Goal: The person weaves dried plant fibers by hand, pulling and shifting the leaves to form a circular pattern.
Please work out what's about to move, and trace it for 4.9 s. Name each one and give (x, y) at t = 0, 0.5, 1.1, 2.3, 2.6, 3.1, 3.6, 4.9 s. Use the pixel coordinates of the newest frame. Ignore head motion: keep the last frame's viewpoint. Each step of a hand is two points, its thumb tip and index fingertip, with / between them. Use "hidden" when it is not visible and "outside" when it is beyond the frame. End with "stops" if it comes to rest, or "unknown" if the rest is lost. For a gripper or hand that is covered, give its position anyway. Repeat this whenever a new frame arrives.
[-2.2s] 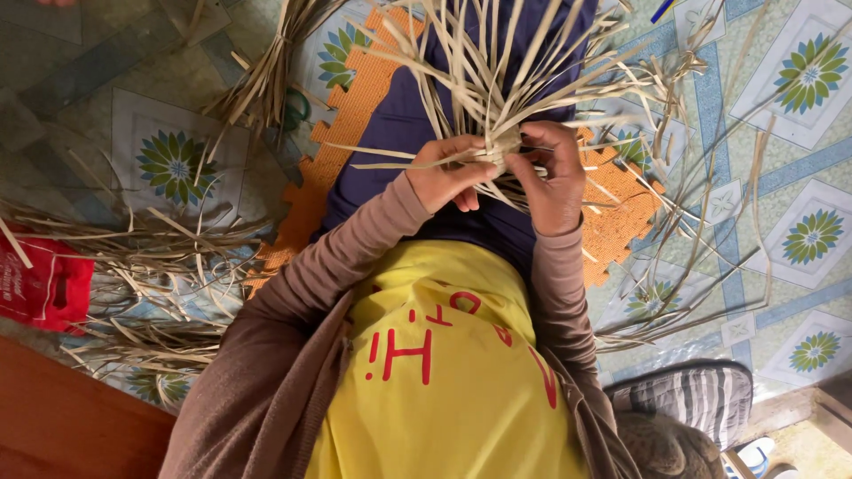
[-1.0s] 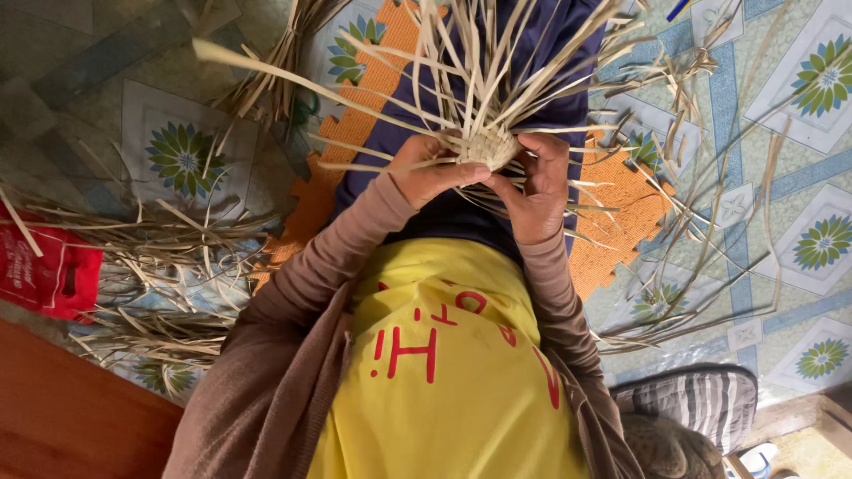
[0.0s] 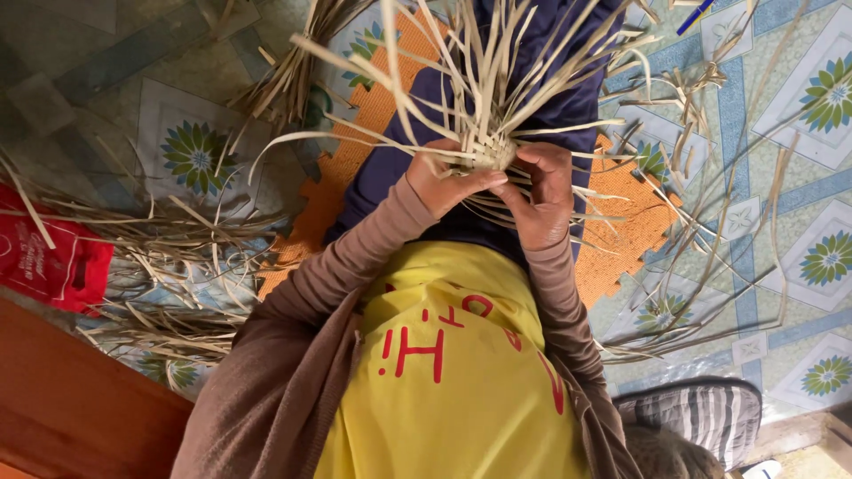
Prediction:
left hand: (508, 183)/(492, 164) (498, 170)/(485, 150) (486, 159)/(484, 145) (485, 147)/(488, 138) (489, 167)/(485, 153) (483, 155)/(476, 142) (493, 177)/(479, 168) (490, 164)/(488, 164)
right hand: (491, 182)/(522, 153) (467, 180)/(515, 139) (480, 166)/(517, 139) (475, 166)/(514, 140) (480, 164)/(518, 134) (488, 164)/(524, 135) (500, 165)/(500, 159) (608, 277)/(633, 271)

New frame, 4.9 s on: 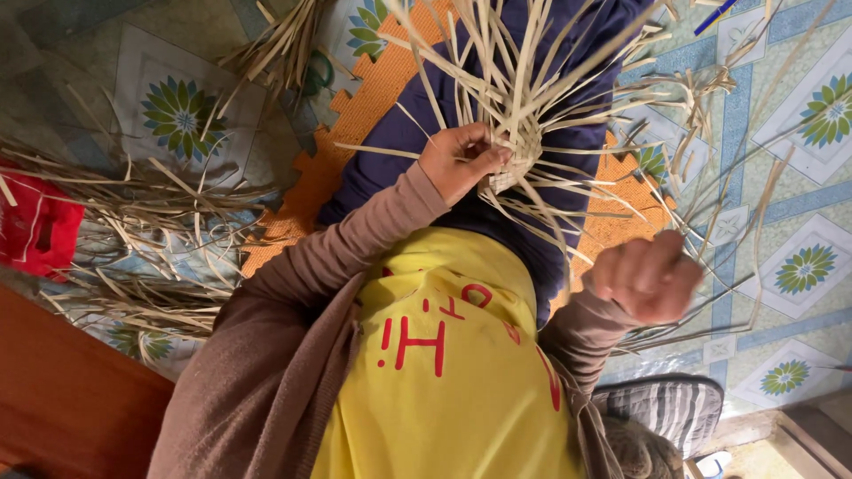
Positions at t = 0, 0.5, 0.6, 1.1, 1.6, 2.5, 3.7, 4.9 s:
woven dried leaf basket: (516, 144) (516, 139) (516, 136) (514, 139) (516, 149) (517, 144) (488, 133) (518, 133)
left hand: (506, 153)/(503, 153) (486, 173)/(492, 159) (493, 176)/(498, 161) (484, 158)/(497, 153) (466, 131)/(473, 114) (506, 171)/(492, 163) (453, 121)/(440, 127) (495, 155)/(504, 144)
right hand: (620, 282)/(649, 279) (503, 186)/(514, 181) (504, 180)/(505, 170) (497, 181)/(509, 170) (515, 203)/(513, 188) (525, 176)/(519, 169) (531, 165)/(534, 157) (519, 154)/(518, 144)

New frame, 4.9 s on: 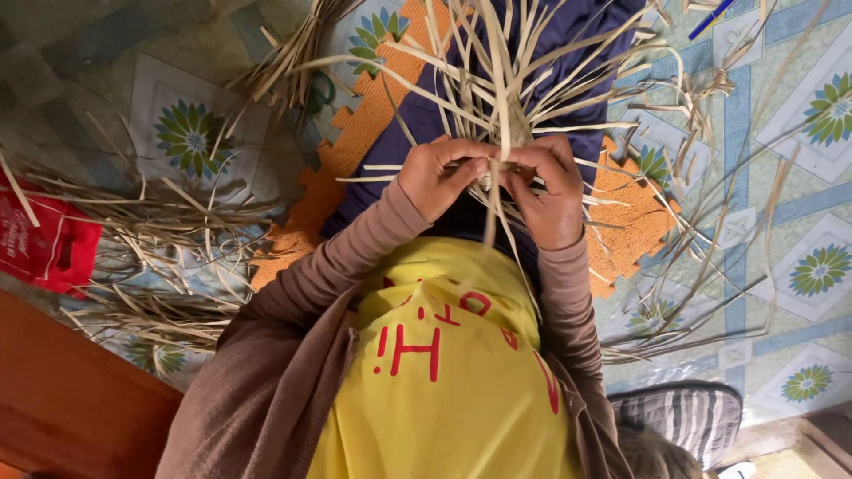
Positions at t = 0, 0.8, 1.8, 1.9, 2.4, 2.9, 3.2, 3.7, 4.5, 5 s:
woven dried leaf basket: (503, 138) (491, 138) (482, 151) (483, 152) (477, 154) (470, 153) (467, 156) (476, 157) (463, 153) (466, 148)
left hand: (483, 161)/(491, 150) (503, 161)/(492, 169) (485, 165)/(480, 147) (481, 162)/(475, 145) (480, 159)/(475, 164) (481, 172)/(474, 164) (481, 170)/(477, 156) (480, 166)/(471, 147) (476, 159)/(462, 123) (477, 161)/(451, 103)
right hand: (505, 158)/(502, 149) (493, 170)/(518, 150) (483, 179)/(516, 146) (484, 177)/(516, 147) (487, 175)/(513, 147) (474, 152)/(499, 145) (473, 166)/(495, 153) (555, 177)/(542, 162) (468, 161)/(480, 145) (464, 165)/(481, 129)

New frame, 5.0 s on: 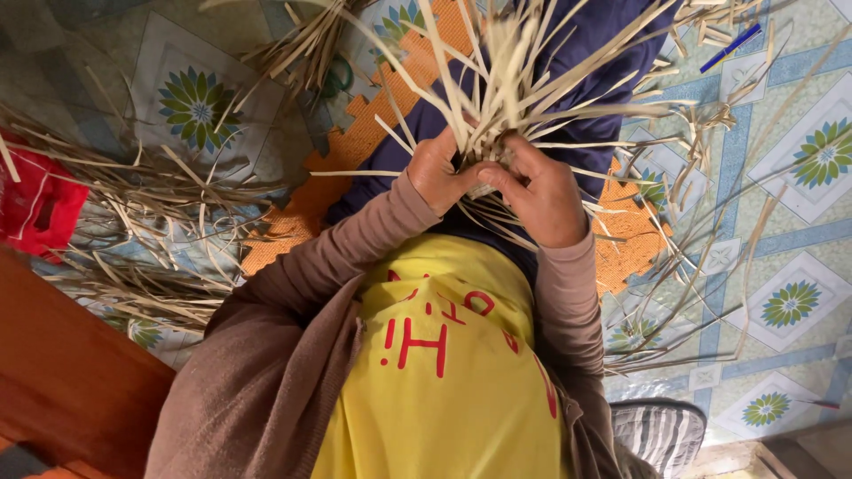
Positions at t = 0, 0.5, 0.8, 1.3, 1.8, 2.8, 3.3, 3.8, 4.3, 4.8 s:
woven dried leaf basket: (487, 154) (484, 156) (486, 162) (497, 158) (482, 157) (484, 170) (487, 172) (475, 160) (495, 156) (502, 149)
left hand: (494, 169)/(478, 109) (505, 165)/(483, 143) (501, 170)/(485, 156) (493, 166)/(493, 154) (497, 174)/(490, 147) (500, 167)/(495, 166) (488, 155)/(487, 144) (444, 137)/(449, 117) (498, 166)/(476, 169) (504, 169)/(496, 164)
right hand: (484, 171)/(506, 137) (485, 163)/(493, 147) (496, 160)/(503, 159) (595, 158)/(619, 132) (477, 153)/(491, 132) (495, 174)/(506, 179) (502, 173)/(509, 170) (501, 177)/(504, 175) (502, 161)/(512, 150) (489, 167)/(506, 162)

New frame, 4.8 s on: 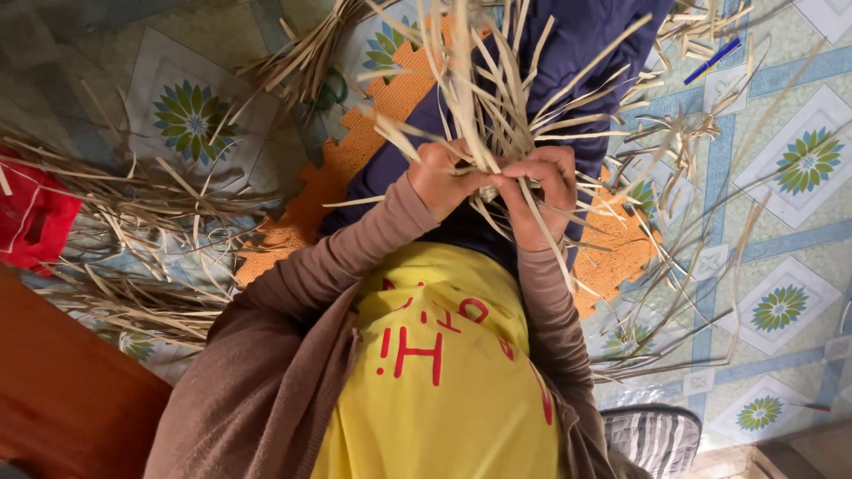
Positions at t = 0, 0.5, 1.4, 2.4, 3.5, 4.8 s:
woven dried leaf basket: (501, 154) (514, 154) (528, 165) (540, 165) (541, 170) (532, 173)
left hand: (503, 173)/(494, 169) (512, 167)/(503, 154) (536, 171)/(522, 167) (549, 184)/(533, 161) (545, 176)/(533, 169) (523, 180)/(525, 165)
right hand: (488, 172)/(505, 166) (502, 177)/(518, 181) (600, 244)/(581, 247) (531, 184)/(545, 180) (552, 181)/(557, 178) (550, 172)/(556, 168)

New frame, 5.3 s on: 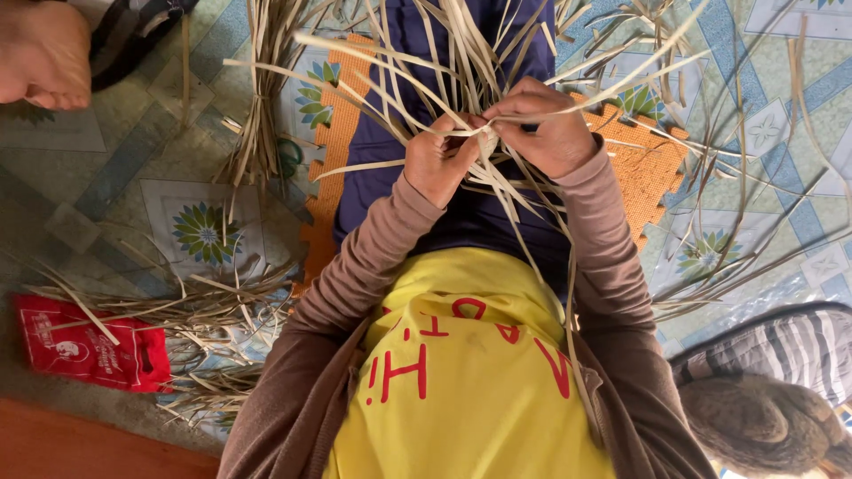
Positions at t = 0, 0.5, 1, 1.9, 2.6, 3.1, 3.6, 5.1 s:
left hand: (485, 141)/(483, 129) (485, 146)/(486, 135) (487, 145)/(473, 102) (471, 149)/(464, 123) (478, 166)/(472, 150) (471, 153)/(477, 140) (471, 154)/(478, 142) (486, 123)/(492, 119)
right hand: (495, 127)/(489, 116) (489, 128)/(492, 118) (509, 107)/(517, 98) (487, 145)/(485, 143) (499, 143)/(495, 147) (489, 151)/(504, 150) (492, 168)/(502, 166) (499, 158)/(512, 143)

